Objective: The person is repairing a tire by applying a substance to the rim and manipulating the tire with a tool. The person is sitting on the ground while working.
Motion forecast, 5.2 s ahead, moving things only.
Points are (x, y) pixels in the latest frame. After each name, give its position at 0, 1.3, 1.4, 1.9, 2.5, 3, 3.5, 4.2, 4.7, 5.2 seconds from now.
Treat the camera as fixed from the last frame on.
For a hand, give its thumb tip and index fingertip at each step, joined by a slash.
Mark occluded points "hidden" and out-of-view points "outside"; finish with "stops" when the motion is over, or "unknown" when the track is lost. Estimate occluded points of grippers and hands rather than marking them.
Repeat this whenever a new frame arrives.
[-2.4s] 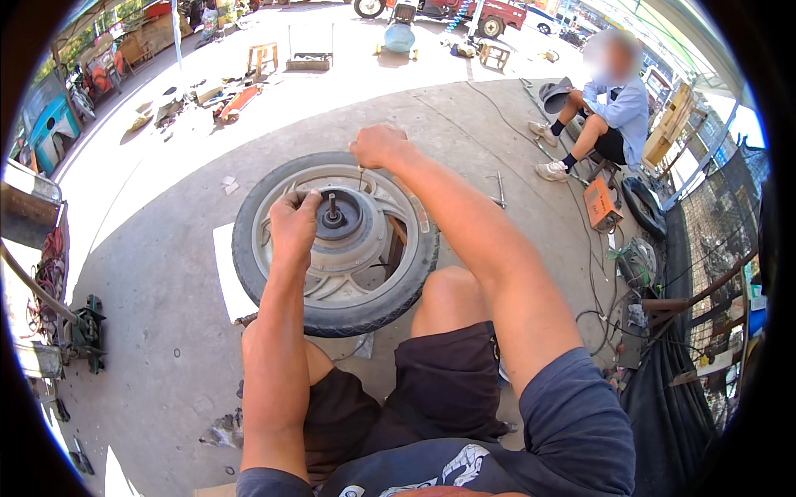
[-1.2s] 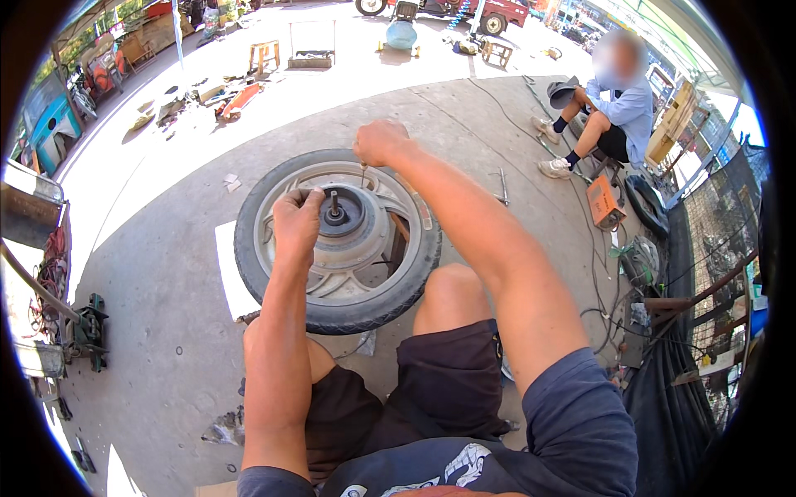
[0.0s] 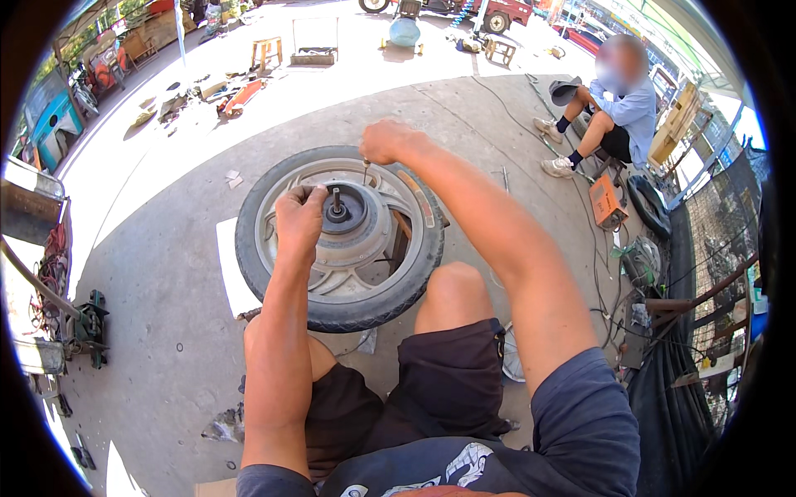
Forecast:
yellow-handled screwdriver: (368, 162) (364, 160) (367, 160) (366, 159) (368, 158) (367, 161) (367, 161) (365, 155) (364, 156) (374, 143)
left hand: (322, 187)/(325, 196) (321, 185)/(323, 195) (321, 186)/(324, 195) (321, 186)/(323, 195) (321, 186)/(323, 195) (321, 188)/(325, 197) (322, 187)/(326, 198) (321, 189)/(324, 199) (319, 191)/(321, 200) (305, 199)/(311, 197)
right hand: (370, 150)/(372, 147) (359, 148)/(368, 144) (362, 145)/(370, 142) (365, 147)/(371, 144) (368, 151)/(373, 144) (367, 148)/(371, 147) (372, 146)/(370, 143) (359, 153)/(372, 144) (355, 162)/(364, 158) (363, 148)/(372, 150)

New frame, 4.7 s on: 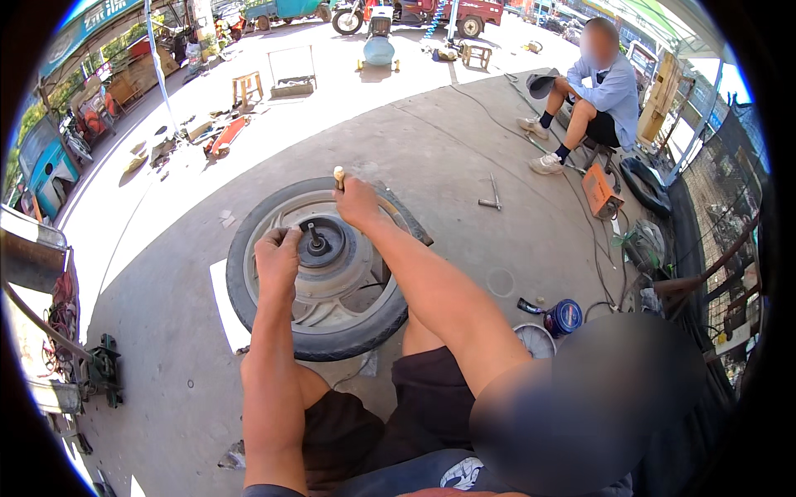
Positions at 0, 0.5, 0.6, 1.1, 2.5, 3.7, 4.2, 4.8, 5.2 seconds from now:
yellow-handled screwdriver: (341, 185) (345, 172) (347, 170) (322, 201) (300, 246) (386, 128) (360, 157) (335, 188) (328, 221)
left hand: (296, 227)/(300, 235) (285, 236)/(291, 234) (285, 246)/(290, 232) (288, 241)/(290, 229) (284, 231)/(300, 232) (282, 228)/(294, 234) (292, 226)/(300, 230) (295, 220)/(298, 233) (304, 227)/(306, 233)
right hand: (332, 192)/(340, 187) (335, 179)/(345, 179) (335, 179)/(343, 182) (317, 213)/(324, 215) (307, 259)/(314, 253) (372, 129)/(375, 149) (464, 18)/(466, 32) (322, 196)/(334, 210) (316, 231)/(323, 243)

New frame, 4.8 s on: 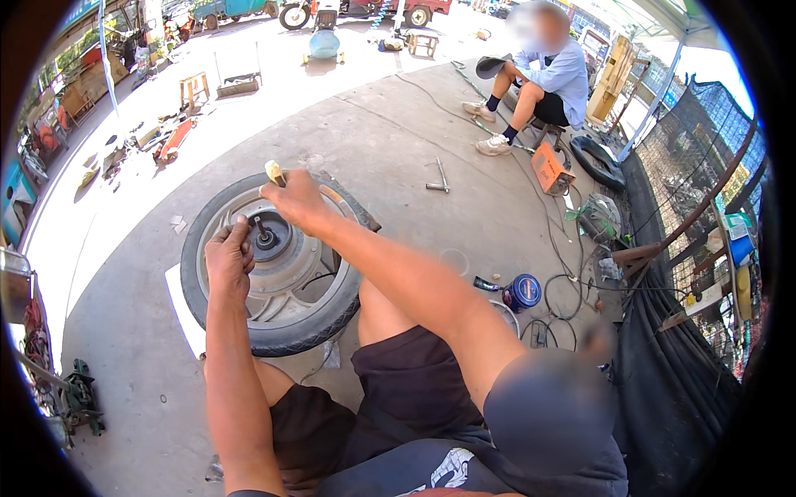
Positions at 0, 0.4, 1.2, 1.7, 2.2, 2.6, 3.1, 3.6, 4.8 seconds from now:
yellow-handled screwdriver: (277, 180) (273, 214) (277, 207) (279, 207) (283, 201) (349, 104) (319, 181) (304, 192) (300, 190)
left hand: (241, 216)/(245, 229) (250, 222)/(252, 228) (249, 220)/(255, 225) (237, 219)/(244, 232) (233, 223)/(241, 232) (233, 221)/(241, 230) (219, 220)/(222, 228) (218, 246)/(213, 248) (217, 242)/(211, 248)
right hand: (265, 190)/(278, 203) (262, 225)/(270, 237) (260, 220)/(269, 231) (262, 218)/(268, 232) (266, 208)/(273, 221) (355, 76)/(345, 81) (311, 164)/(305, 171) (298, 184)/(296, 193) (289, 199)/(292, 208)

